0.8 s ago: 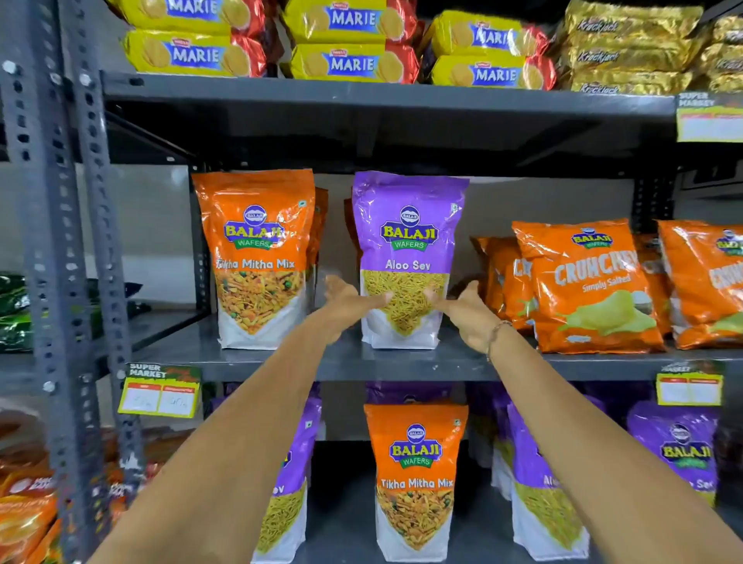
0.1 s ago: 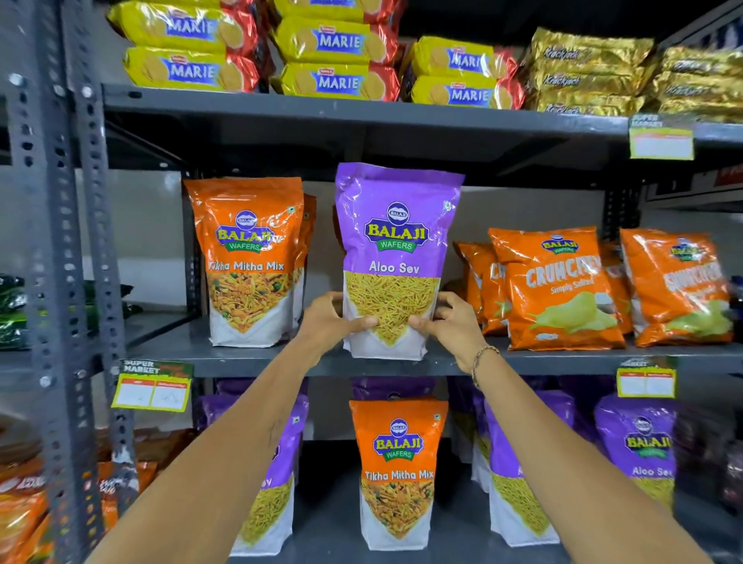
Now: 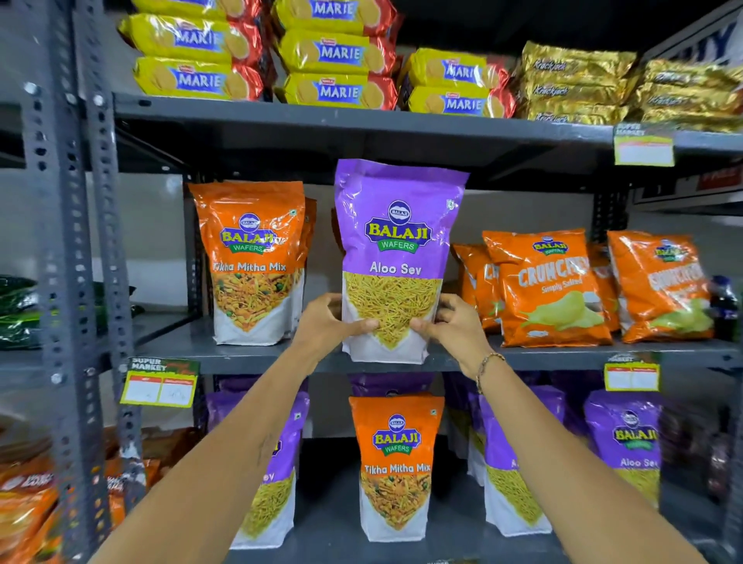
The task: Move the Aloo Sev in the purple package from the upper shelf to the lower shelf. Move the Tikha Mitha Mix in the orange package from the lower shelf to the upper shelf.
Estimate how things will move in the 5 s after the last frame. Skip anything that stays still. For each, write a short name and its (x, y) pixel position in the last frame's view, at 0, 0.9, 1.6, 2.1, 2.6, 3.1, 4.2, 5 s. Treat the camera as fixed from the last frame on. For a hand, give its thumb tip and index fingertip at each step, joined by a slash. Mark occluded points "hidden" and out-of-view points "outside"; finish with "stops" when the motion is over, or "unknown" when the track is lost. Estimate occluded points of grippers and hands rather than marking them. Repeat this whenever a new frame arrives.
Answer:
purple Aloo Sev package: (396, 261) (464, 475) (480, 469) (466, 459) stops
orange Tikha Mitha Mix package: (396, 466) (396, 466) (396, 466) (398, 447) (392, 455) (380, 462) (391, 251) (385, 268)
left hand: (376, 323)/(358, 306) (430, 555)/(417, 495) (416, 498)/(411, 520) (399, 515)/(372, 482) (383, 521)/(362, 486) (364, 531)/(341, 485) (380, 307)/(365, 288) (375, 320)/(357, 317)
right hand: (411, 323)/(426, 302) (466, 561)/(487, 544) (474, 532)/(497, 541) (452, 514)/(486, 513) (401, 524)/(419, 497) (387, 531)/(406, 494) (404, 312)/(409, 297) (397, 320)/(400, 307)

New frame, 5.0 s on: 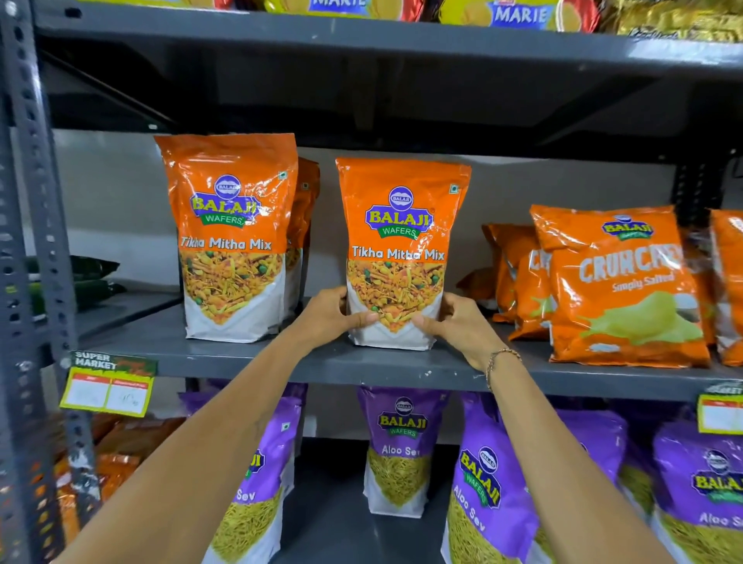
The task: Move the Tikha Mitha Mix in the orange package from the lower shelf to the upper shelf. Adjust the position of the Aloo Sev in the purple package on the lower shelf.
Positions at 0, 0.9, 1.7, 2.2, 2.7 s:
purple Aloo Sev package: (488, 494) (488, 494) (452, 488) (408, 473) (410, 471)
orange Tikha Mitha Mix package: (398, 251) (407, 337) stops
left hand: (382, 317)/(361, 311) (435, 553)/(430, 523) outside/(406, 518) (388, 551)/(367, 511) (389, 554)/(365, 514)
right hand: (410, 319)/(416, 301) outside outside/(468, 540) (413, 562)/(420, 518) outside/(425, 516)

